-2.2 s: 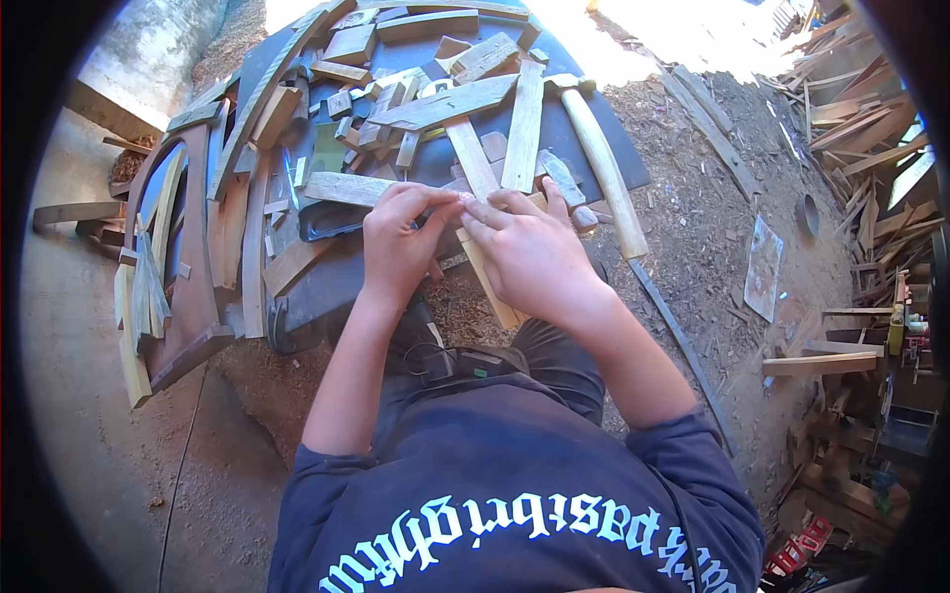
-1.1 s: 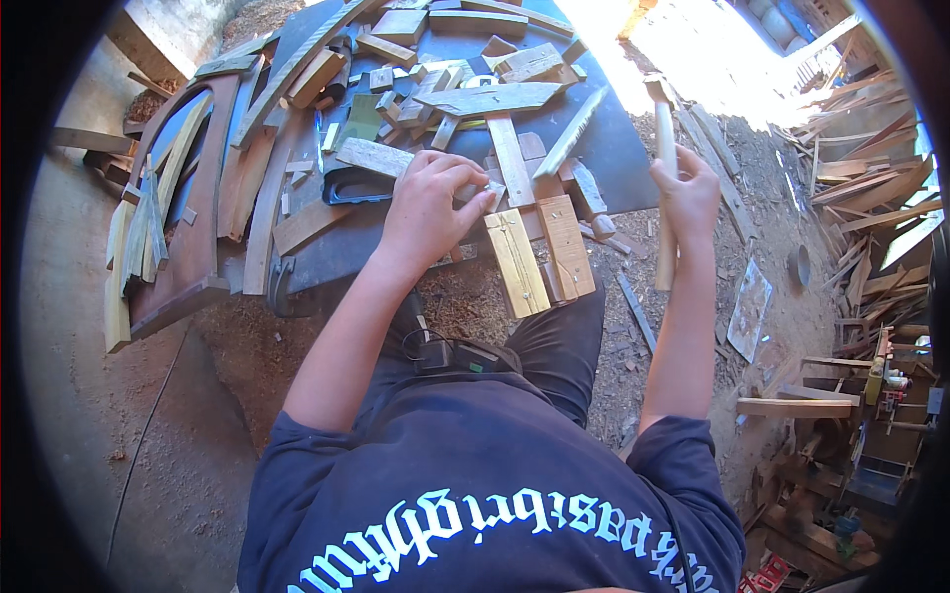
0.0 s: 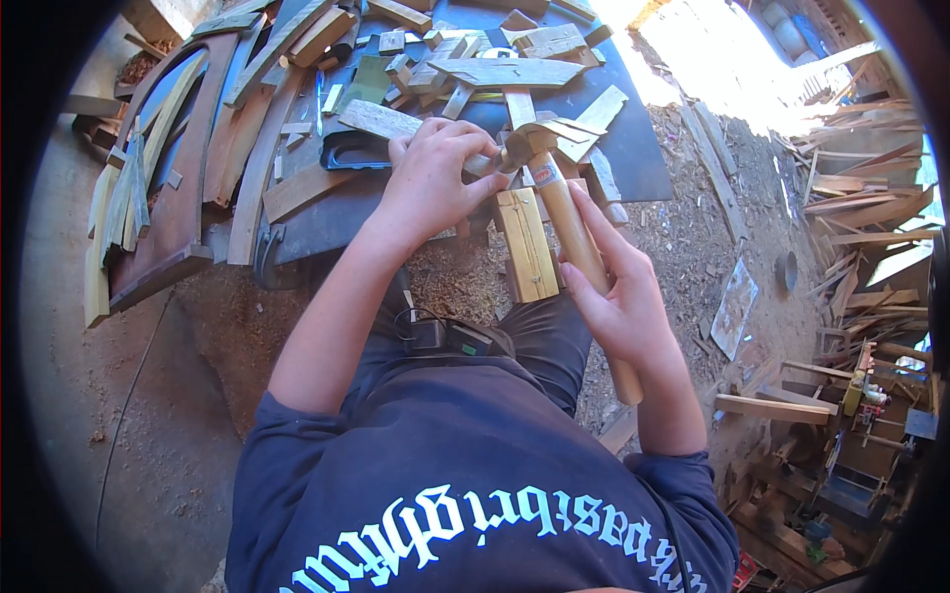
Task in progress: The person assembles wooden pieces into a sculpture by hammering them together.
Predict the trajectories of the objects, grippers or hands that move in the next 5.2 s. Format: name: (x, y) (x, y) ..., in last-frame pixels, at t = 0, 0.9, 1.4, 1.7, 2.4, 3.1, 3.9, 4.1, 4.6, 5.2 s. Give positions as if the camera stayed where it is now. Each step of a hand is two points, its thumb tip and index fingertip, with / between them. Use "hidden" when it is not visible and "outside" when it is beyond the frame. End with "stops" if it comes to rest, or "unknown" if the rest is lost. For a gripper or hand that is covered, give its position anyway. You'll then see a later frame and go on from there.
claw hammer with wooden handle: (576, 245) (573, 248) (575, 245) (572, 242) (576, 246) (564, 254) (567, 250) (635, 219) (588, 242) (690, 214)
left hand: (497, 184)/(486, 157) (505, 182)/(499, 160) (509, 180)/(504, 148) (477, 183)/(485, 149) (487, 179)/(487, 147) (487, 178)/(488, 147) (464, 165)/(491, 147) stops
right hand: (570, 275)/(573, 191) (571, 276)/(573, 193) (571, 275)/(570, 190) (569, 273)/(568, 189) (572, 270)/(568, 185) (559, 275)/(560, 189) (560, 266)/(560, 181) (593, 273)/(623, 178) (576, 261)/(604, 175) (656, 241)/(713, 158)

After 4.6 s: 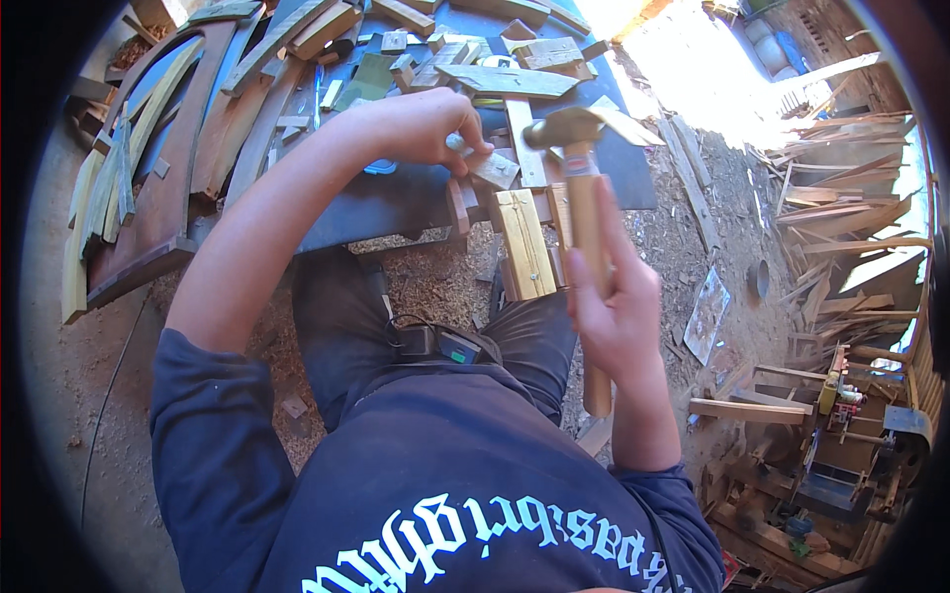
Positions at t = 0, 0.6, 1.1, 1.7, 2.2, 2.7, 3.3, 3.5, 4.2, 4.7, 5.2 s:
claw hammer with wooden handle: (588, 245) (688, 220) (556, 245) (568, 246) (607, 226) (654, 196) (641, 189) (643, 182) (655, 201) stops
wooden block sculpture: (528, 172) (528, 172) (528, 172) (528, 172) (528, 172) (528, 172) (556, 178) (561, 172) (536, 174) (526, 176) (527, 179)
left hand: (458, 169)/(482, 152) (454, 170)/(485, 149) (455, 175)/(486, 152) (449, 170)/(480, 147) (445, 172)/(480, 146) (383, 267)/(383, 247) (511, 278)/(503, 264) (519, 237)/(523, 232) (517, 240)/(516, 228) (480, 218)/(489, 236) (479, 218)/(484, 231)
right hand: (574, 263)/(603, 182) (656, 244)/(707, 170) (546, 251)/(550, 178) (556, 261)/(575, 180) (582, 236)/(597, 161) (645, 210)/(660, 171) (635, 201)/(643, 169) (633, 192)/(640, 166) (522, 175)/(534, 147) (506, 163)/(512, 132) (505, 162)/(505, 129)

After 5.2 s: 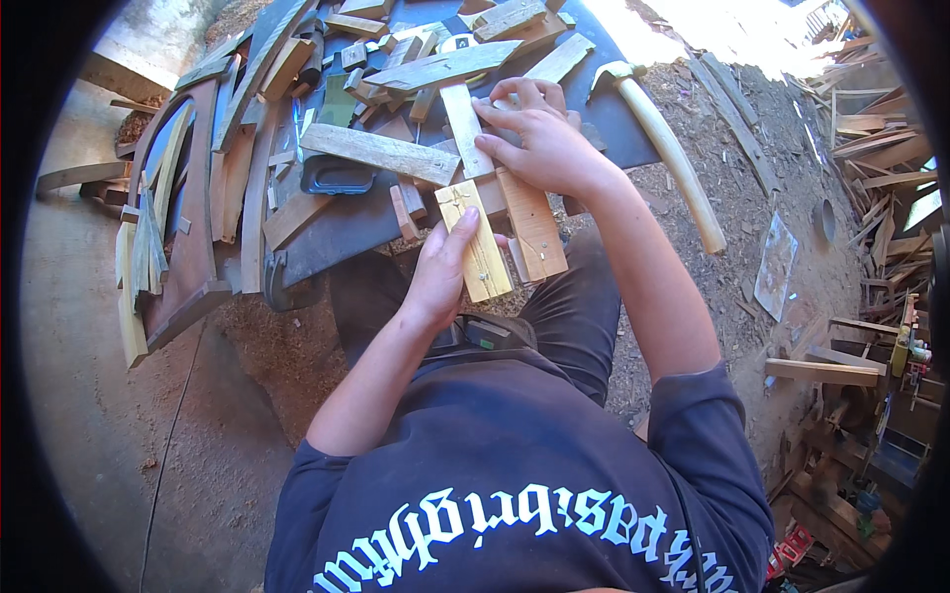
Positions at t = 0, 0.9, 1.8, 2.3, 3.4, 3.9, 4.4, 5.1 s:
wooden block sculpture: (482, 163) (489, 172) (439, 96) (412, 87) (388, 126) (385, 126) (386, 125) (387, 117)
left hand: (467, 208)/(484, 218) (469, 227)/(478, 227) (431, 197)/(411, 145) (418, 160)/(395, 126) (370, 74)/(334, 89) (351, 79)/(340, 96) (351, 76)/(339, 94) (370, 127)/(324, 103)
right hand: (485, 145)/(481, 109) (532, 166)/(503, 138) (488, 88)/(476, 11) (413, 84)/(419, 25) (402, 102)/(372, 47) (403, 97)/(353, 40) (411, 101)/(357, 42) (395, 108)/(388, 34)

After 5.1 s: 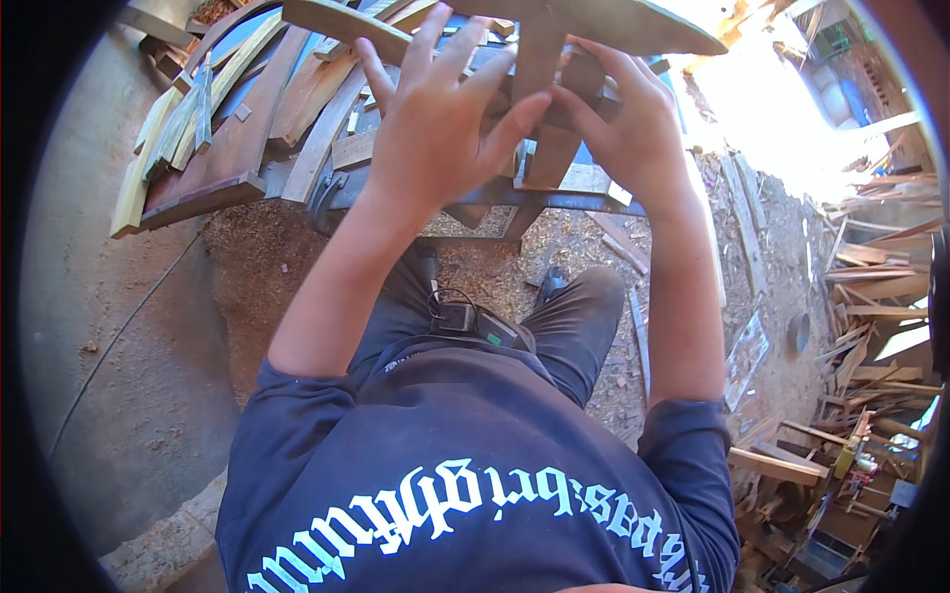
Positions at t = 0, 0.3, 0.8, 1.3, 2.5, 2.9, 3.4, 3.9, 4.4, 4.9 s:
wooden block sculpture: (543, 96) (544, 92) (546, 95) (546, 95) (473, 144) (493, 113) (542, 88) (559, 83) (549, 95) (540, 105)
flat pale wooden slat with angled end: (623, 184) (623, 184) (623, 184) (623, 184) (623, 184) (640, 148) (658, 167) (718, 134) (696, 155) (776, 183)
left hand: (533, 96)/(497, 57) (458, 142)/(449, 110) (487, 126)/(470, 93) (565, 72)/(514, 60) (417, 176)/(408, 74) (474, 112)/(463, 58) (555, 58)/(496, 46) (585, 37)/(507, 53) (562, 64)/(496, 41) (530, 61)/(481, 61)
right hand: (551, 93)/(573, 37) (566, 95)/(589, 38) (566, 94)/(595, 59) (557, 96)/(579, 69) (510, 217)/(511, 177) (638, 148)/(646, 126) (660, 177)/(664, 163) (666, 134)/(679, 115) (633, 133)/(655, 120) (721, 153)/(725, 140)

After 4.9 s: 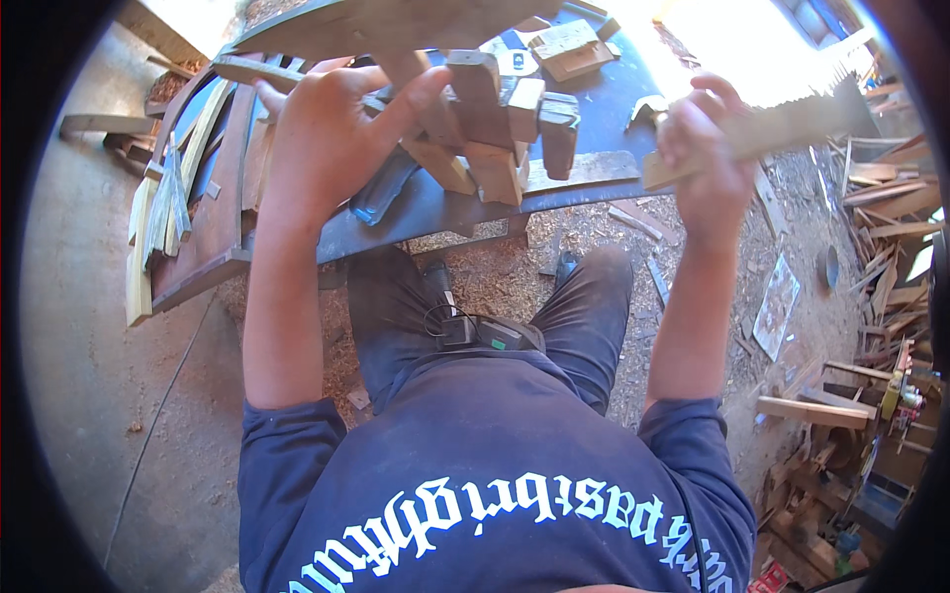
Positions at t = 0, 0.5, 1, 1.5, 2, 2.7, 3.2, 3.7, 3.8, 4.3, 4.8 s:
wooden block sculpture: (468, 119) (470, 116) (469, 114) (474, 116) (476, 119) (474, 111) (473, 104) (472, 106) (469, 113) (480, 96) (478, 99)
flat pale wooden slat with angled end: (757, 133) (564, 73) (562, 73) (659, 89) (624, 105) (669, 153) (618, 94) (625, 85) (624, 81) (619, 50) (616, 61)
left hand: (435, 81)/(398, 92) (440, 86)/(398, 101) (443, 84)/(398, 103) (451, 85)/(392, 101) (454, 90)/(397, 110) (462, 79)/(408, 75) (475, 85)/(415, 74) (473, 84)/(424, 80) (475, 84)/(432, 78) (424, 107)/(387, 71) (445, 104)/(323, 94)
right hand: (678, 116)/(682, 98) (500, 145)/(542, 72) (505, 146)/(537, 89) (549, 153)/(575, 90) (532, 148)/(553, 106) (604, 146)/(602, 121) (545, 111)/(552, 73) (527, 132)/(531, 64) (521, 136)/(523, 65) (515, 118)/(517, 68) (518, 125)/(524, 81)

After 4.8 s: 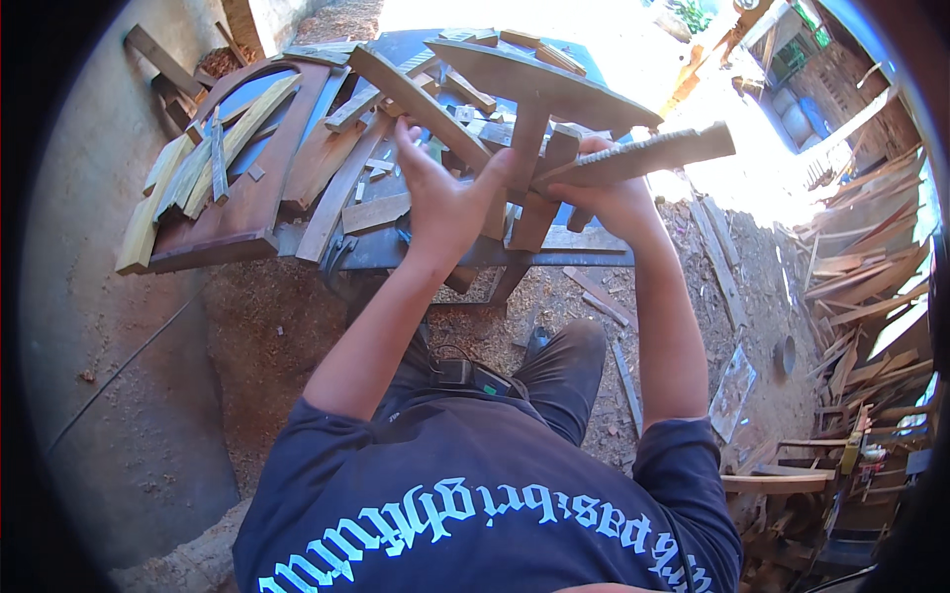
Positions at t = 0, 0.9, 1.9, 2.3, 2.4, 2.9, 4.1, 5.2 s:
flat pale wooden slat with angled end: (635, 159) (640, 164) (618, 169) (620, 151) (601, 147) (635, 160) (643, 163) (647, 155)
left hand: (511, 163)/(411, 123) (518, 186)/(469, 133) (514, 171)/(495, 137) (516, 170)/(498, 146) (509, 170)/(493, 143) (509, 176)/(492, 135) (502, 183)/(485, 121) (517, 162)/(430, 108)
right hand: (555, 193)/(564, 162) (560, 194)/(572, 148) (668, 181)/(680, 157) (678, 153)/(690, 132) (661, 141)/(676, 102) (594, 169)/(603, 148) (567, 183)/(582, 160) (572, 175)/(584, 142)

